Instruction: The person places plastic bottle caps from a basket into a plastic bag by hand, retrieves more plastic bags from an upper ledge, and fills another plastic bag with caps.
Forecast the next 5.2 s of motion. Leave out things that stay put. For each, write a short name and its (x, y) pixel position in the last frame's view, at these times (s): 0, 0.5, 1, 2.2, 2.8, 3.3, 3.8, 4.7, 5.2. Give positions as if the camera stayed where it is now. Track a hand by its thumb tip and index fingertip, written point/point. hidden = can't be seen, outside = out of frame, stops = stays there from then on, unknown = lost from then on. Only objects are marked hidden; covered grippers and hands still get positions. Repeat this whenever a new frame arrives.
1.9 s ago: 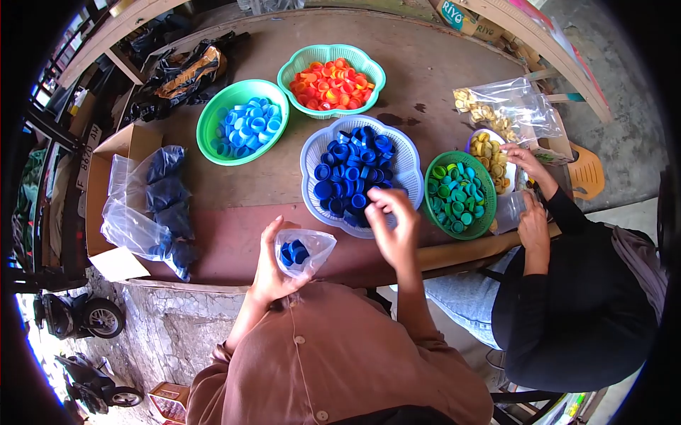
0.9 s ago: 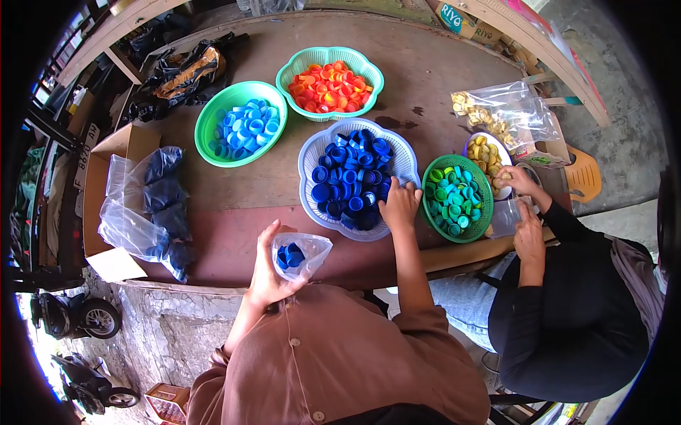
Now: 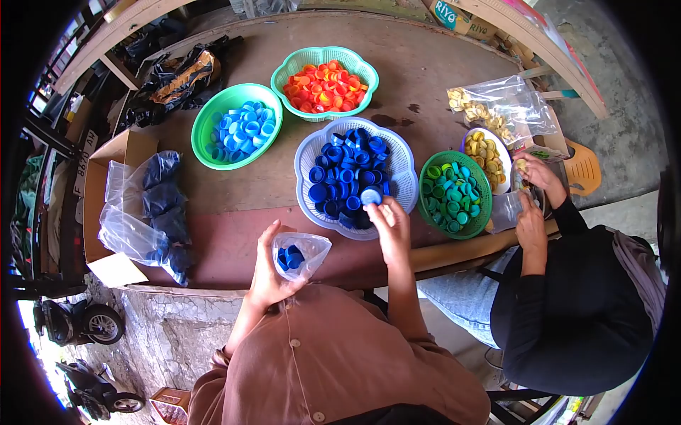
small clear plastic bag of blue caps: (299, 256) (298, 254) hidden (300, 255) (295, 260) (279, 264) (278, 251) (270, 240) (274, 243)
dark blue bottle cap: hidden hidden hidden hidden (370, 208) (382, 196) (353, 218) hidden hidden
right hand: (368, 207)/(366, 201) (339, 224)/(343, 213) (381, 206)/(385, 205) (384, 202)/(383, 198) (367, 216)/(366, 198) (380, 201)/(387, 177) (338, 229)/(358, 202) (384, 204)/(387, 202) (374, 217)/(379, 207)

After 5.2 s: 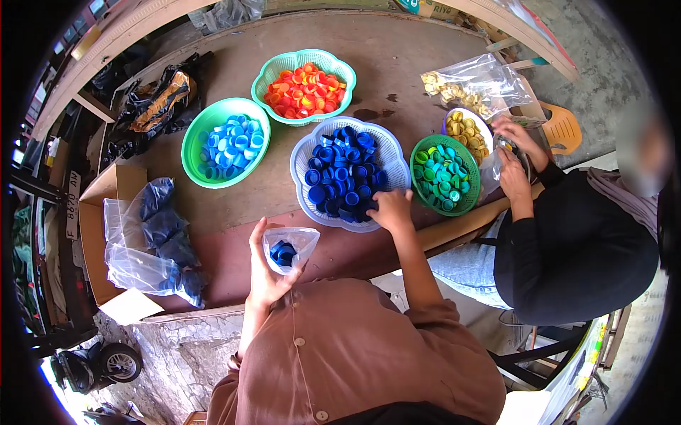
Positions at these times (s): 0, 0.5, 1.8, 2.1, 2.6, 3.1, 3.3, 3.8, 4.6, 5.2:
right hand: (373, 208)/(375, 198) (388, 193)/(388, 184) (415, 197)/(401, 190) (417, 217)/(411, 207) (447, 217)/(423, 208) (433, 223)/(439, 214) (390, 204)/(402, 195) (318, 200)/(320, 185) (351, 196)/(341, 188) (329, 195)/(340, 189)

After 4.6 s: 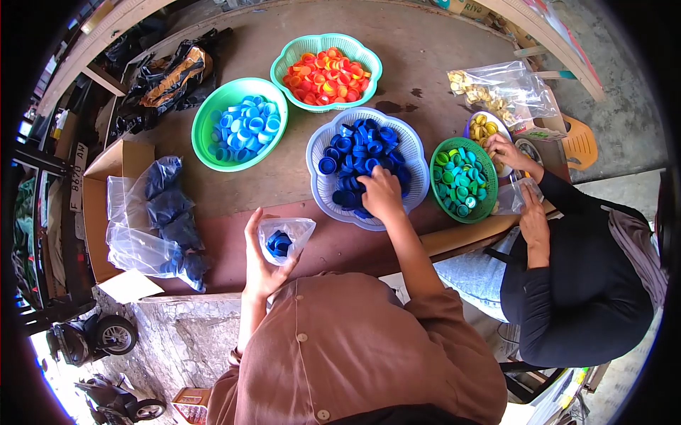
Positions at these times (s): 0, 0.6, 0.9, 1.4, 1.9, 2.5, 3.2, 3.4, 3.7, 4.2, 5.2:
small clear plastic bag of blue caps: hidden (288, 241) (291, 239) (299, 241) (299, 247) (260, 246) (280, 243) stops
right hand: (366, 191)/(357, 182) (344, 188)/(355, 182) (354, 187)/(354, 182) (360, 200)/(365, 182) (305, 257)/(314, 222) (354, 183)/(359, 180) (308, 244)/(308, 232) (308, 231)/(308, 218) (364, 181)/(364, 167) (352, 190)/(355, 175) (369, 181)/(373, 182)

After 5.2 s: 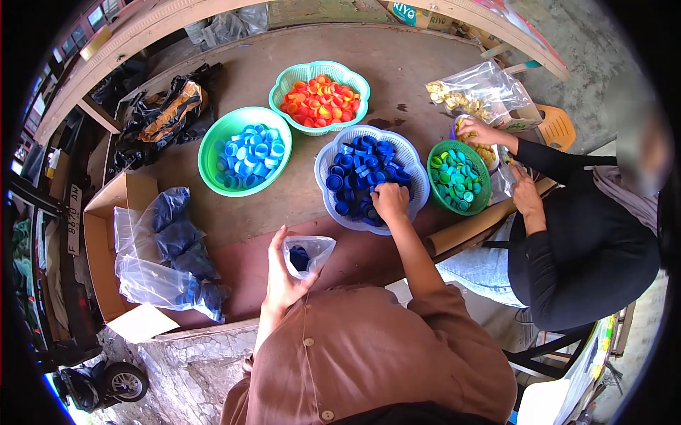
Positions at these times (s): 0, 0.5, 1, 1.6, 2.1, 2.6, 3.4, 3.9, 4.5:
dark blue bottle cap: hidden hidden hidden (366, 185) (360, 211) hidden hidden hidden hidden
right hand: (374, 192)/(378, 193) (376, 203)/(369, 201) (373, 198)/(373, 195) (372, 181)/(373, 186) (368, 215)/(365, 214) (371, 195)/(374, 192) (390, 199)/(389, 190) (314, 251)/(317, 238) (385, 184)/(397, 186)

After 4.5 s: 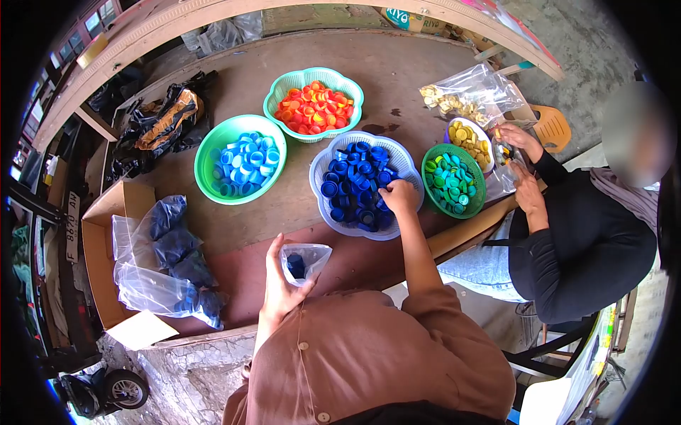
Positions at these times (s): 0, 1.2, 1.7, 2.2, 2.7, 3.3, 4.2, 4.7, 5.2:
dark blue bottle cap: hidden hidden hidden hidden hidden hidden hidden (384, 185) (321, 239)
right hand: (380, 190)/(391, 191) (393, 202)/(397, 188) (391, 202)/(394, 187) (309, 277)/(314, 260) (398, 198)/(396, 191) (397, 188)/(394, 187) (389, 196)/(388, 190) (391, 186)/(390, 190) (335, 248)/(335, 244)

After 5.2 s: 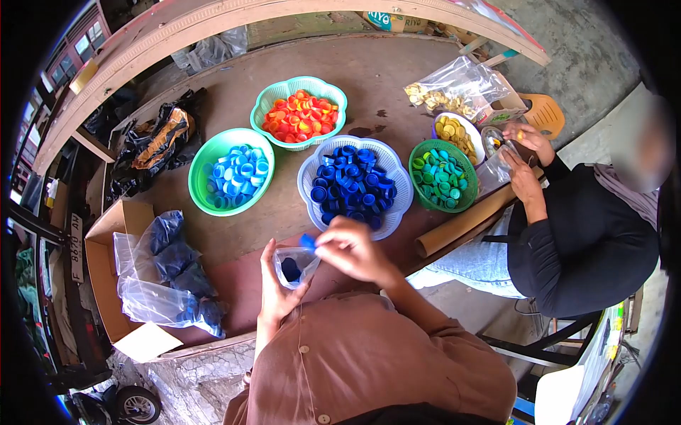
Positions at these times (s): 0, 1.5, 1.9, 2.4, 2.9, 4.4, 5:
dark blue bottle cap: hidden hidden hidden (367, 207) (316, 250) hidden hidden
right hand: (322, 250)/(321, 246) (375, 205)/(378, 205) (381, 191)/(376, 191) (366, 213)/(373, 205) (324, 255)/(322, 238) (376, 206)/(377, 193) (347, 216)/(344, 207)

